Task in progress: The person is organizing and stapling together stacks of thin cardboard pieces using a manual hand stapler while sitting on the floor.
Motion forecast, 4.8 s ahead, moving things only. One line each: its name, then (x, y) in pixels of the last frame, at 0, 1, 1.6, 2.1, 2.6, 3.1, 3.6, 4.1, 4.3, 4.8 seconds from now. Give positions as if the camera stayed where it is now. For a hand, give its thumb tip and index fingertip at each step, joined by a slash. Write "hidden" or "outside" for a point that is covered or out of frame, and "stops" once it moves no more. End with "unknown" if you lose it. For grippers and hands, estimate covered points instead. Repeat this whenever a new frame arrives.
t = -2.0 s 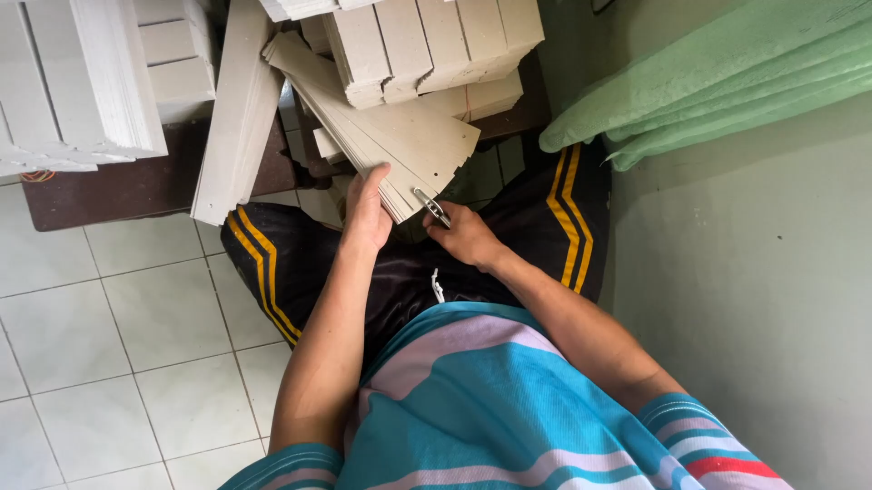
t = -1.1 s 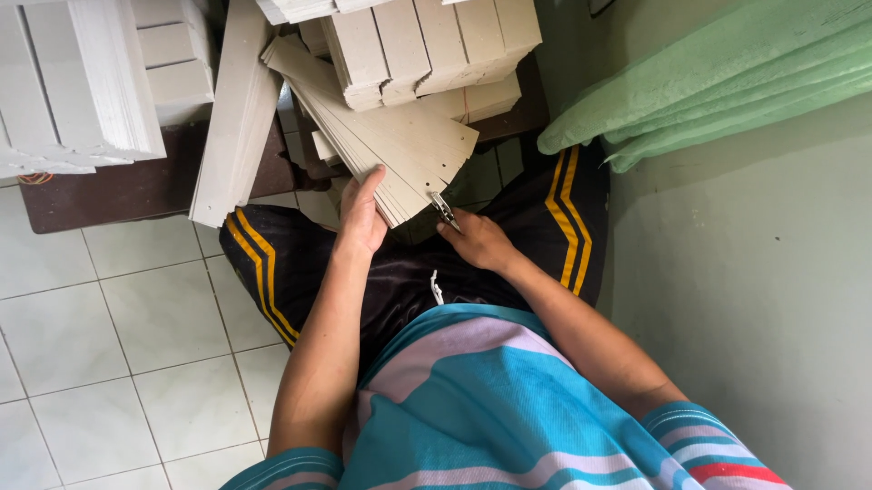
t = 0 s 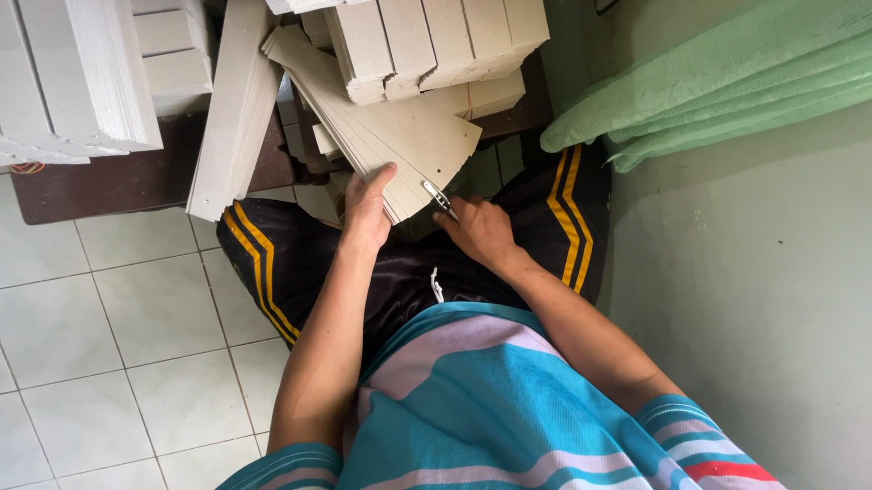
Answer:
left hand: (396, 169)/(382, 160) (397, 161)/(384, 157) (400, 166)/(385, 160) (386, 161)/(382, 154) (388, 163)/(380, 159) (397, 165)/(386, 157) (383, 156)/(380, 152) (387, 166)/(379, 163) (389, 163)/(381, 161) (396, 167)/(383, 160)
right hand: (438, 218)/(455, 216) (424, 229)/(425, 223) (443, 217)/(445, 217) (442, 216)/(453, 222) (426, 222)/(432, 234) (433, 221)/(438, 213) (444, 216)/(453, 223) (431, 224)/(439, 237) (426, 222)/(435, 238) (430, 221)/(439, 218)

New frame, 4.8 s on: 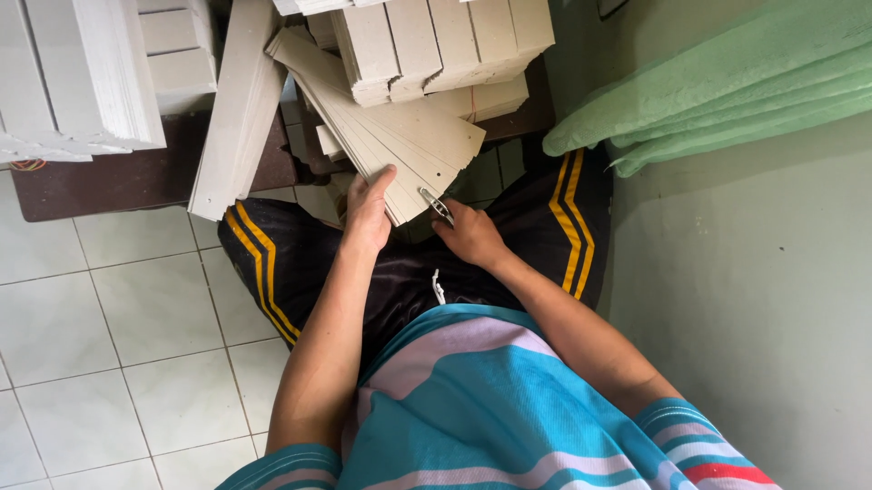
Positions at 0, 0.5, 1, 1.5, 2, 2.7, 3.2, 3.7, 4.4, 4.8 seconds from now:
left hand: (399, 168)/(386, 161) (399, 167)/(385, 163) (402, 164)/(387, 160) (404, 165)/(389, 156) (373, 152)/(385, 148) (385, 165)/(379, 159) (388, 165)/(378, 165) (395, 164)/(384, 159) stops
right hand: (433, 223)/(441, 220) (438, 225)/(450, 226) (422, 229)/(424, 234) (436, 220)/(447, 215) (448, 220)/(453, 226) (439, 228)/(449, 237) (430, 225)/(437, 237) (428, 227)/(427, 222) (432, 228)/(443, 239) (420, 233)/(423, 228)

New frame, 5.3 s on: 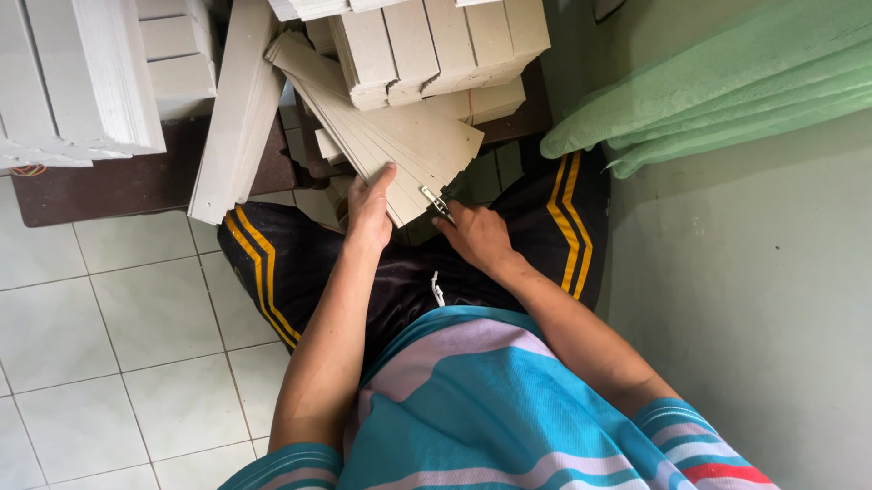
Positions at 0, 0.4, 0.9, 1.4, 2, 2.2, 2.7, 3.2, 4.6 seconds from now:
left hand: (395, 168)/(383, 165) (377, 163)/(377, 159) (384, 169)/(378, 170) (386, 167)/(379, 167) (392, 172)/(381, 167) (394, 169)/(383, 166) (397, 167)/(384, 165) (398, 168)/(386, 162) (378, 169)/(373, 168)
right hand: (441, 222)/(454, 222) (442, 223)/(452, 231) (433, 233)/(445, 243) (415, 235)/(429, 235) (435, 225)/(443, 223) (438, 222)/(445, 228) (426, 233)/(431, 246) (422, 236)/(420, 231) (426, 231)/(430, 242)

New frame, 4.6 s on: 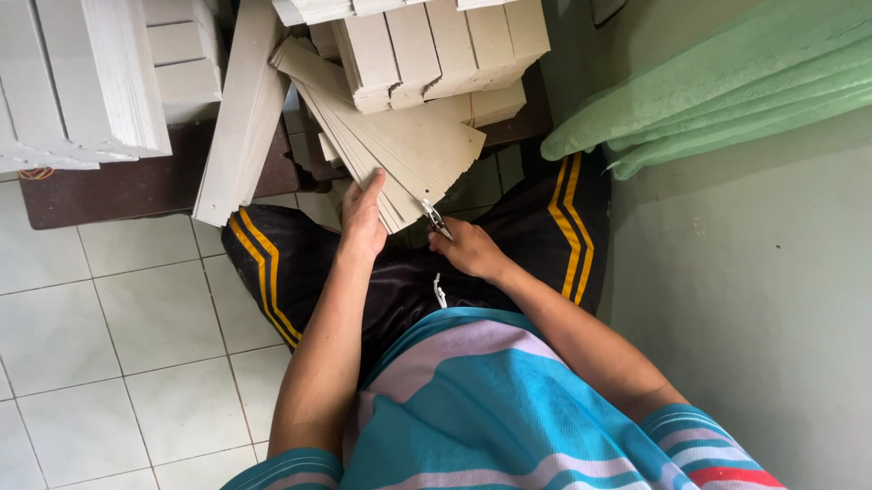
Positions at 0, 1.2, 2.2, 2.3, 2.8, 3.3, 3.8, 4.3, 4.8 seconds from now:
left hand: (381, 173)/(376, 172) (384, 171)/(379, 171) (394, 172)/(384, 169) (395, 174)/(383, 171) (399, 171)/(386, 170) (398, 171)/(387, 168) (397, 172)/(387, 170) (375, 163)/(380, 161) (384, 173)/(381, 175)
right hand: (428, 234)/(432, 245) (422, 237)/(428, 243) (425, 235)/(425, 231) (427, 233)/(430, 227) (434, 234)/(445, 239) (421, 235)/(423, 239) (438, 229)/(446, 222) (440, 230)/(450, 236) (438, 234)/(450, 247)

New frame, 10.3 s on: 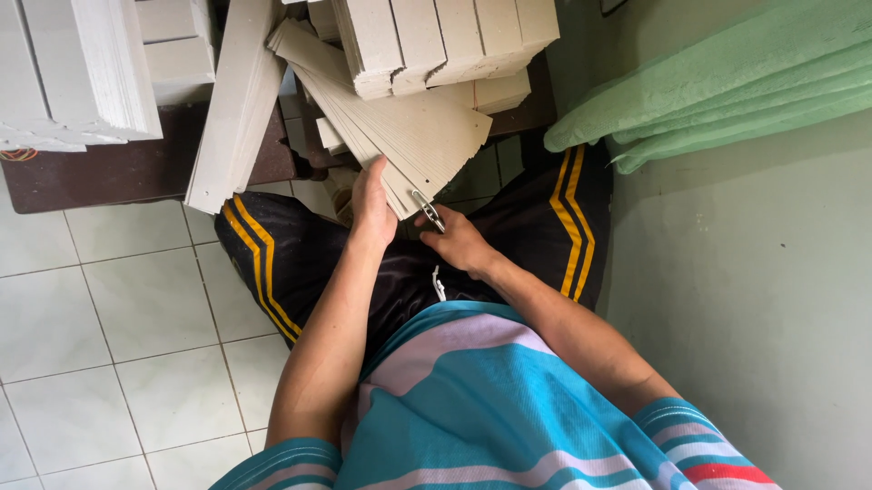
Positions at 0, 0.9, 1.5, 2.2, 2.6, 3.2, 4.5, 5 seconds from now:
left hand: (388, 155)/(385, 155) (391, 157)/(384, 163) (392, 148)/(388, 149) (393, 155)/(387, 156) (393, 155)/(386, 158) (384, 151)/(384, 152) (370, 159)/(374, 161) (374, 155)/(377, 153)
right hand: (418, 232)/(419, 225) (428, 230)/(442, 240) (416, 235)/(417, 230) (441, 220)/(446, 222) (422, 230)/(433, 238) (422, 229)/(420, 226) (418, 231)/(430, 241) (411, 232)/(417, 229)

